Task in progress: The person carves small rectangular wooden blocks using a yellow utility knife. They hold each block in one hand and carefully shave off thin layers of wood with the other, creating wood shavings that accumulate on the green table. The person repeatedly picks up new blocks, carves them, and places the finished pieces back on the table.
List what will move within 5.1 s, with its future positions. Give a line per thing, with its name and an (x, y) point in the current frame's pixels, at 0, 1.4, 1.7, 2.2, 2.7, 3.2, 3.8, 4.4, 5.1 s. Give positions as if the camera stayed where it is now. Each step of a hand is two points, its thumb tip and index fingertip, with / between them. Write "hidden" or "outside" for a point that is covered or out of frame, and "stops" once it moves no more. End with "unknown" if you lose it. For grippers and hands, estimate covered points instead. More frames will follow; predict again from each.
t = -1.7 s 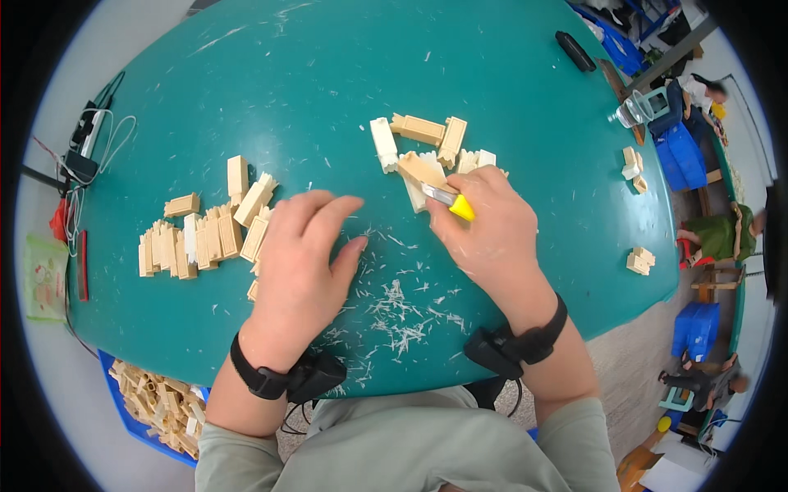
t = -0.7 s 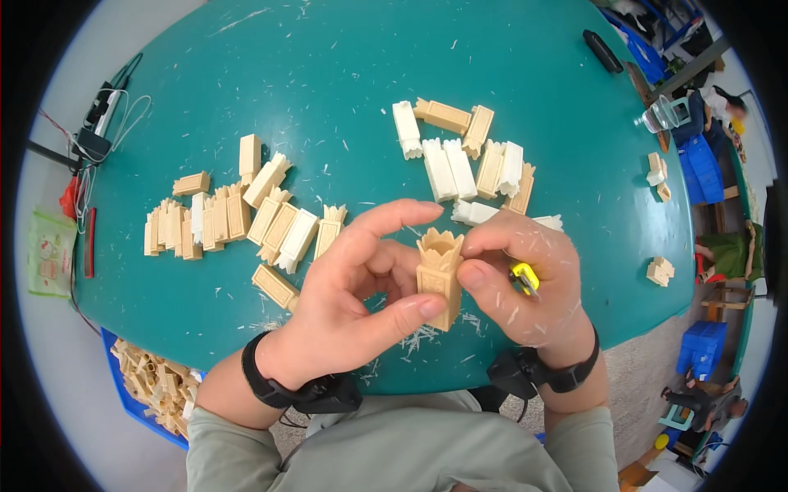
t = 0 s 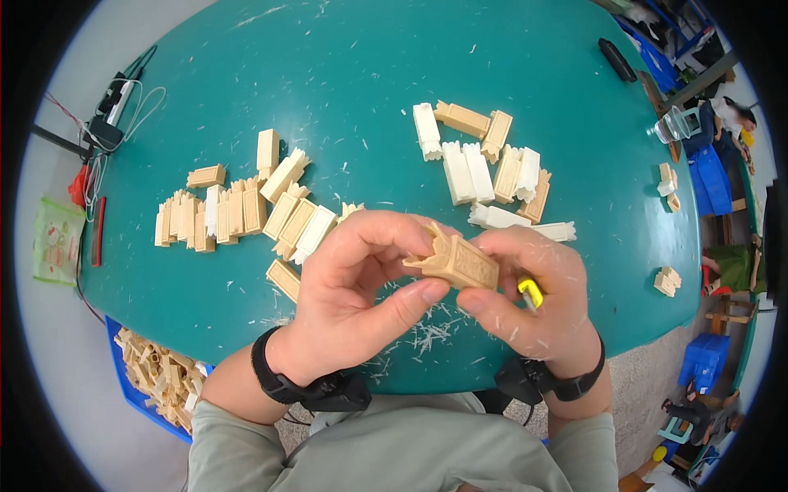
yellow utility knife: (529, 292) (558, 269) (496, 281) (480, 283) (479, 276) (545, 249) (513, 283) (484, 281) (487, 271)
tan rectangular block: (457, 262) (473, 228) (469, 223) (458, 217) (456, 217) (473, 235) (425, 258) (410, 268) (428, 300)
left hand: (432, 296)/(429, 244) (423, 276)/(438, 251) (428, 285)/(437, 264) (426, 288)/(434, 263) (430, 291)/(429, 270) (431, 300)/(431, 267) (438, 296)/(440, 235) (434, 291)/(398, 244) (442, 319)/(418, 282)
right hand: (460, 307)/(473, 250) (488, 273)/(537, 214) (470, 293)/(490, 264) (452, 290)/(482, 283) (452, 281)/(484, 276) (501, 248)/(507, 234) (465, 296)/(480, 249) (455, 289)/(481, 284) (459, 278)/(485, 277)

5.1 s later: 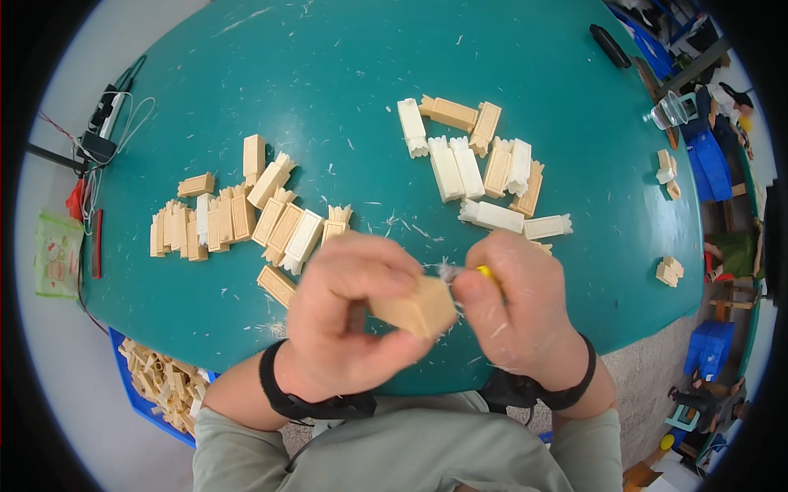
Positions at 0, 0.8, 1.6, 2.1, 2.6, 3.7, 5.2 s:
yellow utility knife: (478, 272) (478, 292) (489, 297) (498, 246) (512, 279) (489, 294) hidden
tan rectangular block: (415, 305) (399, 291) (404, 304) (443, 362) (430, 286) (414, 297) (420, 277)
left hand: (432, 323)/(401, 288) (422, 316)/(399, 268) (424, 342)/(406, 282) (449, 384)/(455, 345) (440, 326)/(442, 256) (436, 324)/(411, 275) (436, 300)/(434, 257)
right hand: (448, 280)/(476, 278) (436, 307)/(478, 290) (449, 314)/(488, 297) (458, 260)/(493, 254) (456, 306)/(486, 281) (444, 317)/(482, 287) (501, 224)/(521, 240)

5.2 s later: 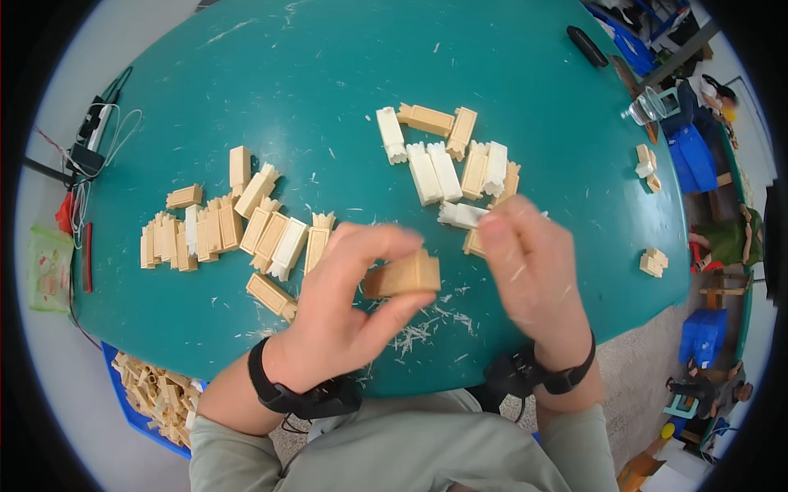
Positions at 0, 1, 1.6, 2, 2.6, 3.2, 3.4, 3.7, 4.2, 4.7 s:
yellow utility knife: hidden (475, 271) (453, 272) (456, 282) (451, 253) (462, 277) (461, 278) (461, 281) (471, 251) (473, 288)
tan rectangular block: (403, 276) hidden hidden hidden hidden hidden hidden hidden (348, 243) (348, 243)
tan rectangular block: (475, 244) (414, 261) (380, 253) (386, 266) (404, 259) (390, 268) (385, 271) (388, 276) (440, 346) (396, 296)
left hand: (419, 297)/(415, 256) (407, 291)/(409, 231) (404, 283)/(376, 225) (409, 296)/(375, 240) (410, 290)/(411, 228) (404, 291)/(392, 235) (408, 295)/(384, 242) (405, 300)/(380, 254) (439, 355)/(430, 314) (409, 325)/(398, 270)
right hand: (477, 222)/(499, 237) (417, 300)/(428, 253) (429, 284)/(451, 276) (419, 297)/(451, 282) (445, 258)/(468, 265) (424, 290)/(456, 282) (423, 292)/(455, 281) (421, 295)/(457, 283) (437, 268)/(470, 265) (433, 306)/(469, 290)

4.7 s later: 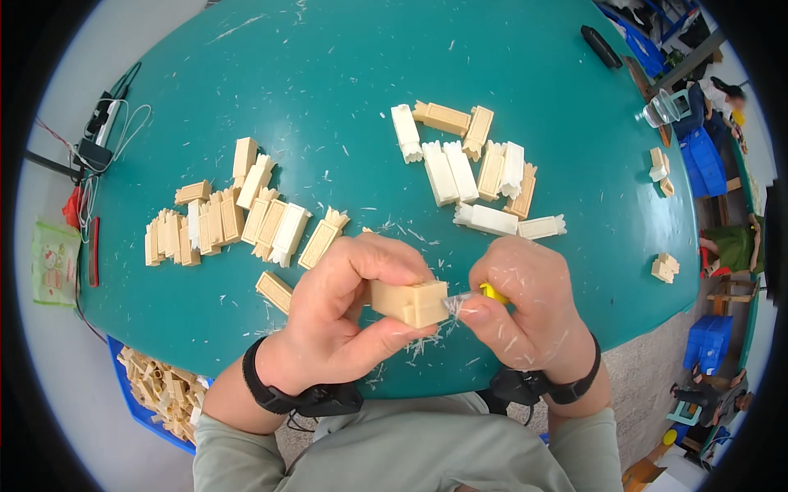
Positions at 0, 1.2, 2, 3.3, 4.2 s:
yellow utility knife: (488, 293) (492, 289) (520, 291) (523, 281) (522, 281)
tan rectangular block: (410, 301) (416, 304) (431, 309) (444, 293) (442, 243)
left hand: (422, 331)/(412, 274) (434, 329)/(427, 282) (445, 340)/(444, 292) (440, 313)/(445, 227) (402, 270)/(409, 238)
right hand: (447, 311)/(484, 295) (451, 302)/(491, 287) (475, 307)/(465, 274) (461, 285)/(467, 246) (462, 285)/(497, 269)

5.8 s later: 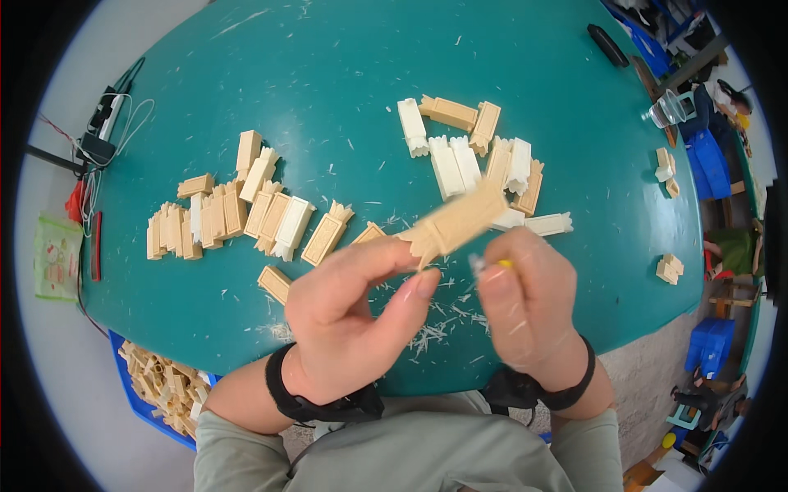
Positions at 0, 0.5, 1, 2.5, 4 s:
yellow utility knife: (496, 266) (515, 225) (511, 275) (476, 283) (518, 284)
tan rectangular block: (457, 224) (330, 219) stops
white rectangular block: (506, 219) (485, 215) (442, 265) (452, 220) (432, 263)
left hand: (422, 279)/(415, 258) (328, 220)/(316, 205) (437, 297)/(440, 222) (425, 283)/(424, 269) (440, 296)/(434, 217)
right hand: (462, 275)/(492, 268) (500, 233)/(516, 208) (455, 307)/(458, 257) (443, 295)/(474, 290) (466, 300)/(480, 245)

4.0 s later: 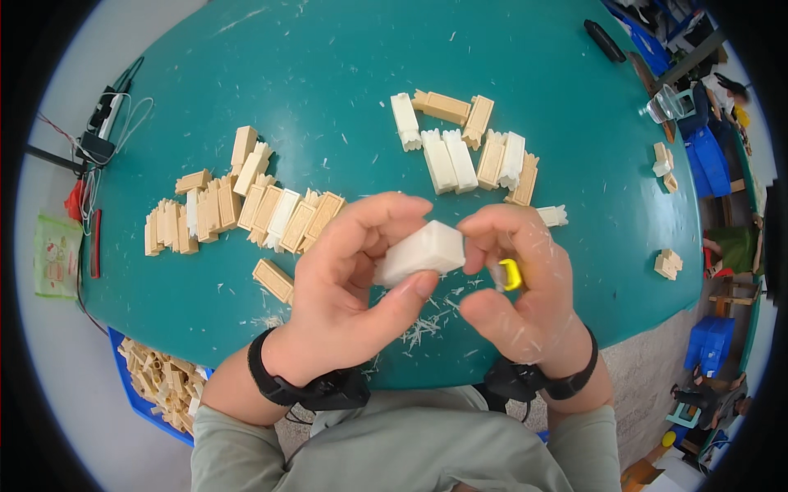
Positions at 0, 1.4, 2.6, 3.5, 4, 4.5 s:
yellow utility knife: (508, 274) (477, 279) (489, 285) (488, 268) (487, 275) (487, 253)
white rectangular block: (421, 253) (400, 278) (405, 296) (398, 267) (411, 277) (416, 265)
left hand: (430, 287)/(423, 207) (421, 297)/(396, 259) (424, 326)/(412, 272) (423, 293)/(411, 236) (431, 308)/(407, 254) (419, 313)/(437, 237)
right hand: (455, 290)/(469, 236) (439, 289)/(473, 268) (442, 296)/(481, 272) (462, 281)/(481, 264) (442, 294)/(478, 265) (484, 254)/(497, 255)

